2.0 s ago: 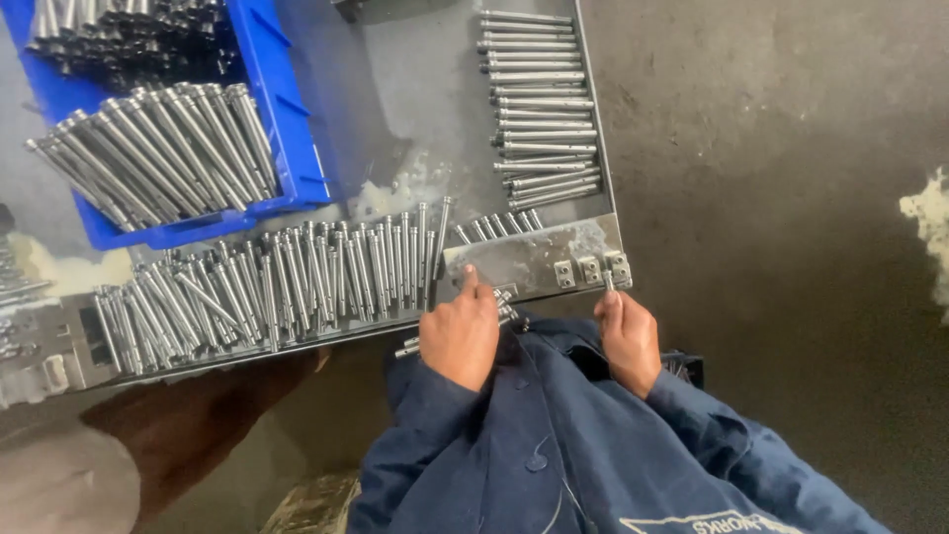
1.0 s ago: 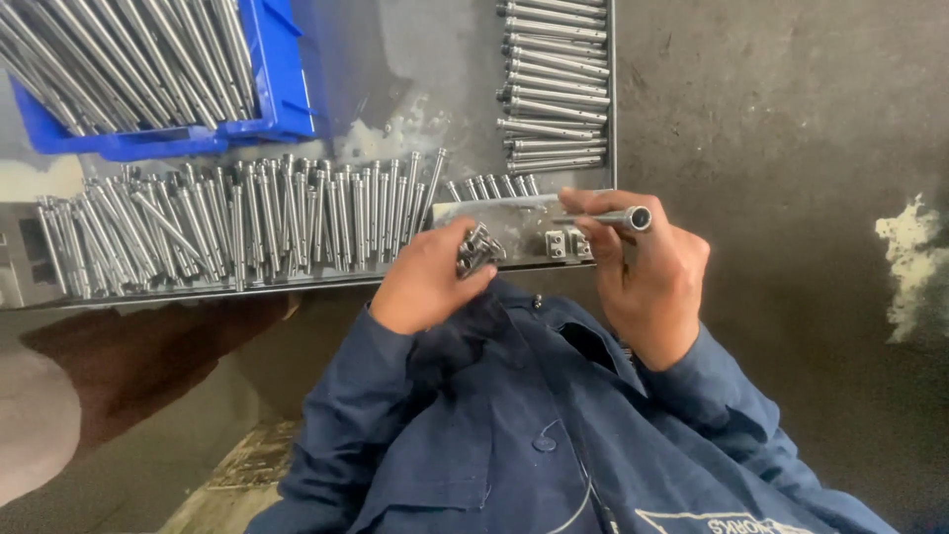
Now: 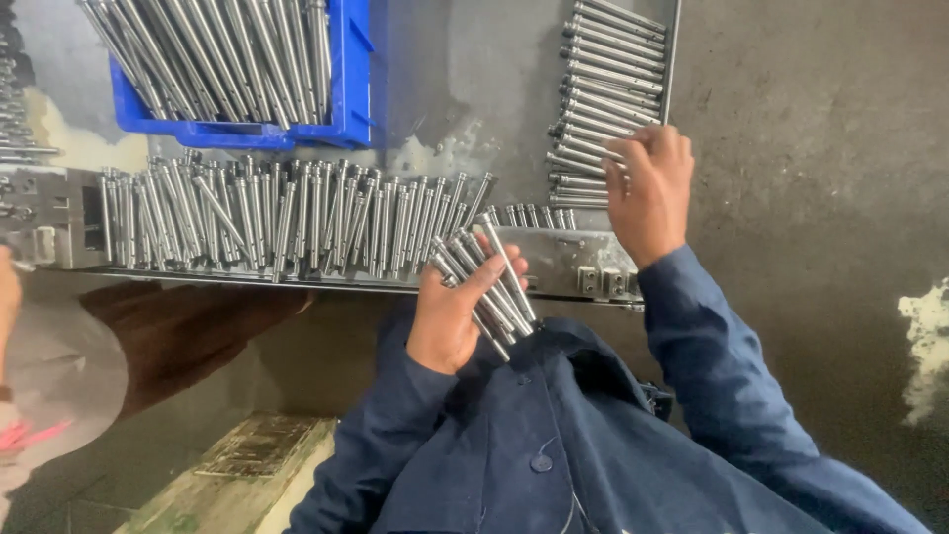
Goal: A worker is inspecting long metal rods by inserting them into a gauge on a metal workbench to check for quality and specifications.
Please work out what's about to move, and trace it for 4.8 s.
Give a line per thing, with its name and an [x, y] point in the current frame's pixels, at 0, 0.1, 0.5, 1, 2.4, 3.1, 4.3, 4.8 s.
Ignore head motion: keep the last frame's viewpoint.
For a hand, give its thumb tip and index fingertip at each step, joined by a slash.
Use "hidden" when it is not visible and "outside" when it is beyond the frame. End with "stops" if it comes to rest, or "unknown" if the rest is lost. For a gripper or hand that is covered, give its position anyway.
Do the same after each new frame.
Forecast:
bunch of steel rods: [483, 285] [499, 284] [548, 305] [501, 284] [501, 283] [519, 295] [501, 292] [494, 294]
steel rod: hidden hidden [623, 294] [634, 301] [601, 192] [635, 229] stops
steel rod: hidden hidden hidden hidden hidden [629, 305] [681, 308] [611, 240]
left hand: [506, 262]/[494, 239] [529, 259]/[516, 236] [585, 294]/[584, 280] [523, 253]/[517, 245] [531, 255]/[519, 248] [555, 270]/[547, 264] [528, 264]/[520, 258] [516, 258]/[511, 253]
right hand: [612, 161]/[612, 152] [640, 183]/[633, 186] [635, 305]/[619, 298] [638, 307]/[607, 316] [607, 194]/[612, 199] [636, 314]/[608, 312] [678, 319]/[642, 317] [596, 236]/[614, 233]

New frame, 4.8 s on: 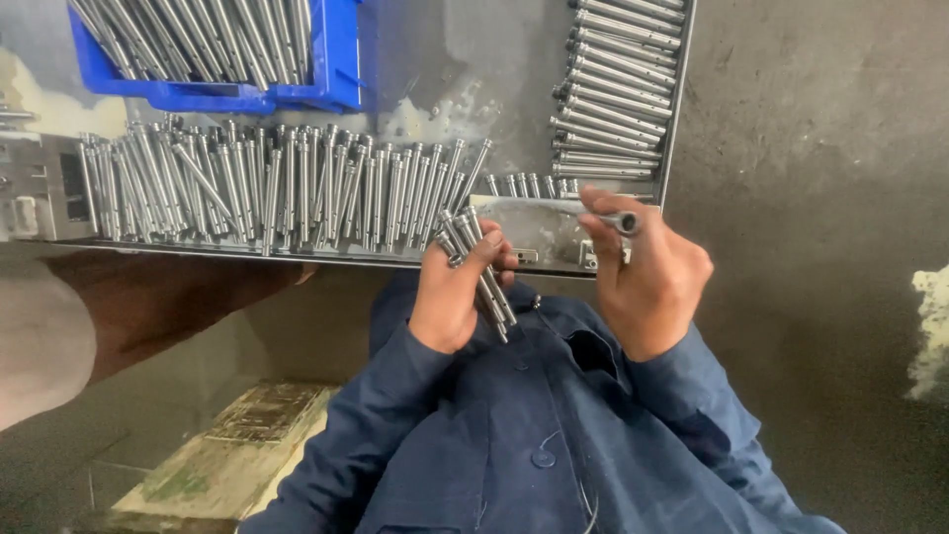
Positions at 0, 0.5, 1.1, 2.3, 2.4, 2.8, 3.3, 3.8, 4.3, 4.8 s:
bunch of steel rods: [477, 271] [476, 262] [553, 281] [495, 279] [494, 279] [493, 283] [499, 278] [480, 280] [466, 257] [567, 317]
steel rod: [596, 217] [592, 151] hidden hidden hidden hidden hidden hidden hidden hidden
steel rod: hidden hidden [604, 257] [648, 286] [649, 286] [660, 306] [649, 288] [632, 41] hidden hidden
left hand: [500, 233]/[496, 228] [485, 225]/[480, 218] [603, 269]/[582, 269] [506, 239]/[499, 236] [506, 238]/[499, 237] [504, 242]/[498, 241] [507, 237]/[503, 236] [476, 237]/[476, 242] [464, 214]/[460, 207] [612, 302]/[626, 264]
right hand: [580, 212]/[601, 208] [593, 160]/[588, 145] [615, 268]/[600, 240] [653, 290]/[623, 304] [652, 289]/[621, 304] [688, 289]/[626, 314] [653, 285]/[616, 301] [594, 56]/[603, 82] outside [627, 285]/[601, 269]

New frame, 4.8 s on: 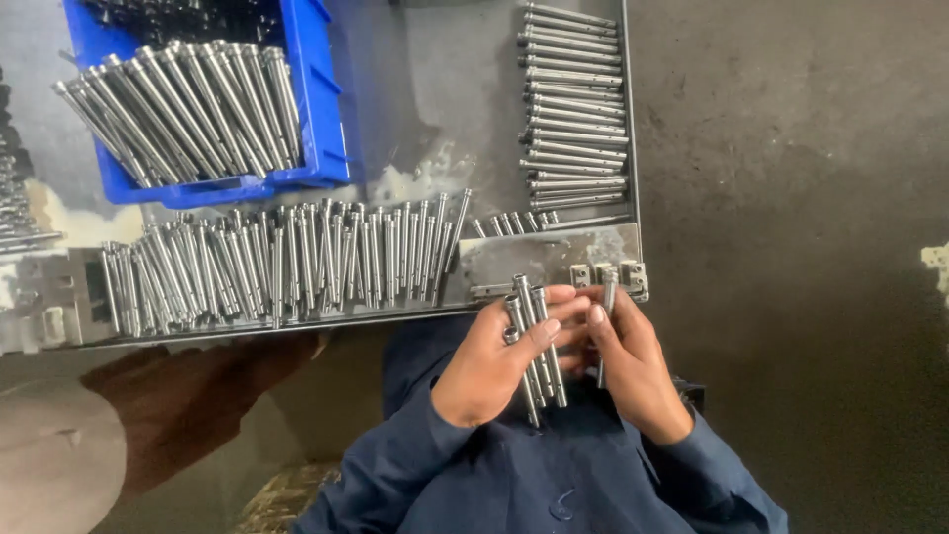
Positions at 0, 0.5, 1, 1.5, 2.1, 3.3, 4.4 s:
bunch of steel rods: [534, 344] [498, 335] [491, 340] [480, 327] [462, 325] [507, 317] [484, 315]
steel rod: [607, 319] [627, 319] [624, 308] [633, 279] [633, 228] [582, 158] [582, 158]
steel rod: hidden hidden hidden hidden hidden [617, 301] [631, 280]
left hand: [569, 324]/[580, 288] [506, 298]/[513, 281] [493, 303]/[499, 288] [479, 289]/[483, 274] [453, 290]/[454, 274] [514, 289]/[516, 270] [488, 286]/[487, 271]
right hand: [591, 308]/[568, 297] [633, 322]/[606, 325] [626, 309]/[603, 320] [613, 275]/[627, 275] [617, 218]/[606, 215] [624, 308]/[599, 315] [598, 278]/[604, 267]

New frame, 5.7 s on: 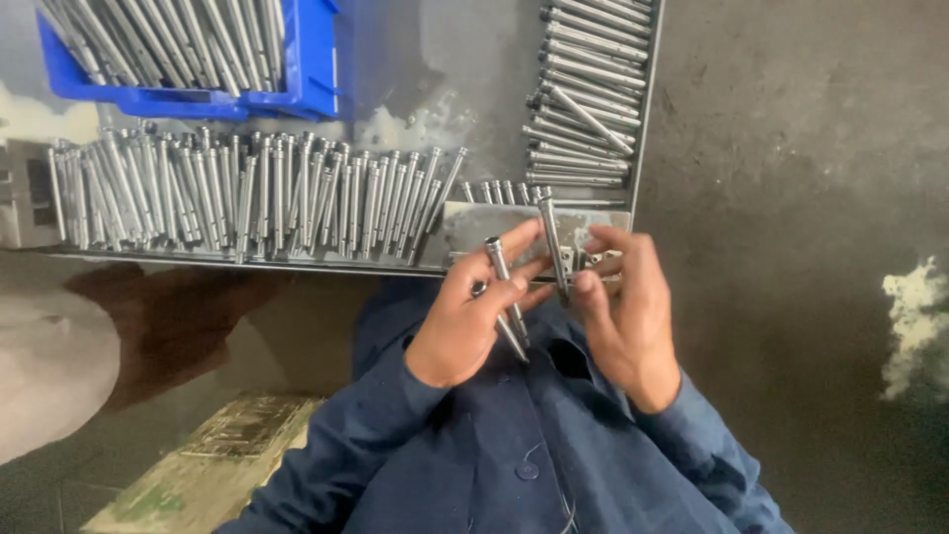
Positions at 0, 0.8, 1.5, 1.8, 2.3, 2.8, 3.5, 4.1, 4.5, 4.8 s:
bunch of steel rods: [504, 297] [463, 268] [463, 276] [461, 273] [457, 278] hidden hidden hidden hidden hidden
steel rod: [553, 249] [610, 289] [596, 238] [568, 235] [586, 82] hidden hidden hidden hidden hidden
steel rod: hidden hidden hidden hidden hidden [612, 276] [661, 288] [577, 225] [625, 60] [595, 99]
steel rod: hidden hidden hidden hidden hidden [547, 338] [522, 304] [499, 295] [490, 298] [488, 299]
left hand: [527, 281]/[540, 222] [454, 215]/[464, 209] [441, 239]/[450, 213] [438, 237]/[447, 209] [442, 244]/[451, 219] [559, 301]/[595, 256] [516, 263]/[537, 236] [483, 255]/[497, 230] [478, 258]/[482, 235] [473, 258]/[477, 234]
right hand: [581, 274]/[593, 230] [611, 286]/[582, 297] [581, 236]/[609, 234] [546, 235]/[556, 227] [586, 102]/[580, 83] [607, 290]/[595, 271] [652, 302]/[639, 283] [567, 229]/[578, 218] [628, 75]/[624, 59] [604, 124]/[618, 104]

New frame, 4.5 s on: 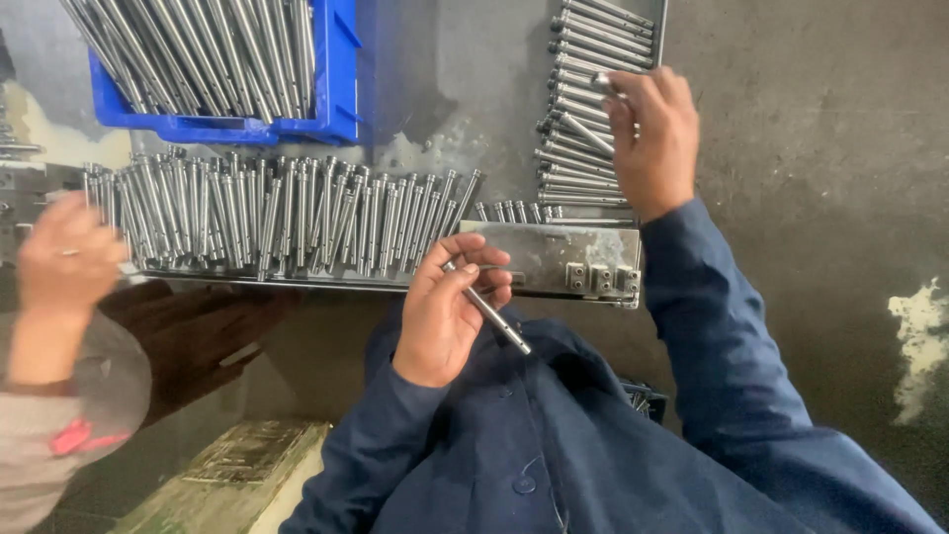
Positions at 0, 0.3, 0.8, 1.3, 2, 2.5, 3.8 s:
steel rod: [615, 83] [589, 120] [585, 129] hidden hidden hidden hidden
steel rod: [488, 309] [485, 310] [489, 311] [538, 295] [620, 312] stops
left hand: [476, 269]/[480, 247] [471, 270]/[475, 247] [477, 271]/[481, 248] [523, 278]/[525, 241] [479, 210]/[440, 159] [455, 255]/[396, 200] [463, 242]/[401, 194]
right hand: [619, 97]/[615, 83] [598, 144]/[611, 125] [601, 147]/[611, 136] [578, 271]/[584, 248] [611, 322]/[600, 318] [618, 316]/[607, 309] [634, 299]/[601, 324]

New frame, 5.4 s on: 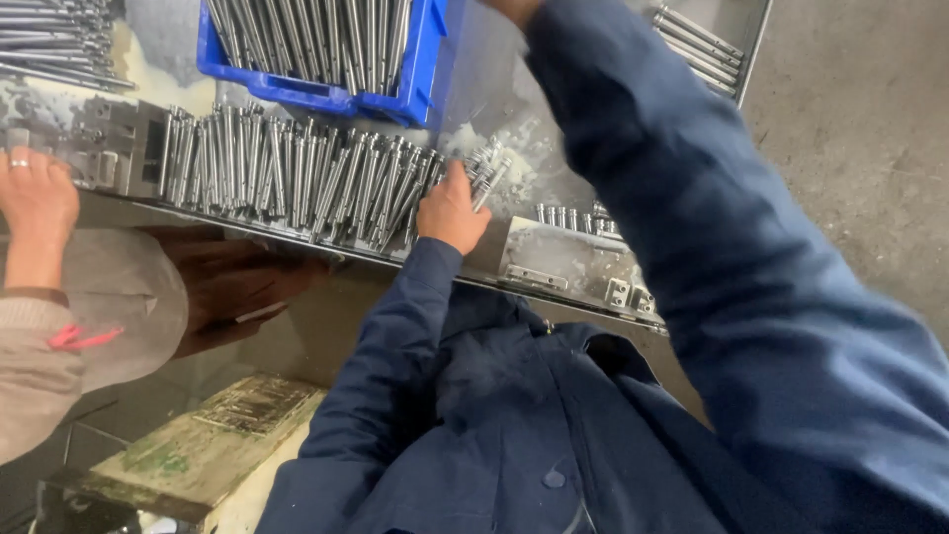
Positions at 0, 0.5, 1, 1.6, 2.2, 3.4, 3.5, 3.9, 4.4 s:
bunch of steel rods: [474, 181] [456, 196] [466, 193] [469, 192] [470, 191] [431, 217] [450, 231] [597, 298] [566, 275]
steel rod: hidden [483, 163] [755, 300] [652, 333] [653, 341] [638, 170] [630, 165] hidden hidden
steel rod: hidden hidden hidden hidden hidden hidden hidden [634, 297] [645, 338]
left hand: [481, 206]/[457, 167] [494, 212]/[490, 189] [488, 179]/[478, 175] [477, 180]/[476, 174] [484, 184]/[484, 178] [447, 201]/[436, 187] [463, 214]/[460, 203] [635, 320]/[614, 289] [580, 275]/[568, 254]

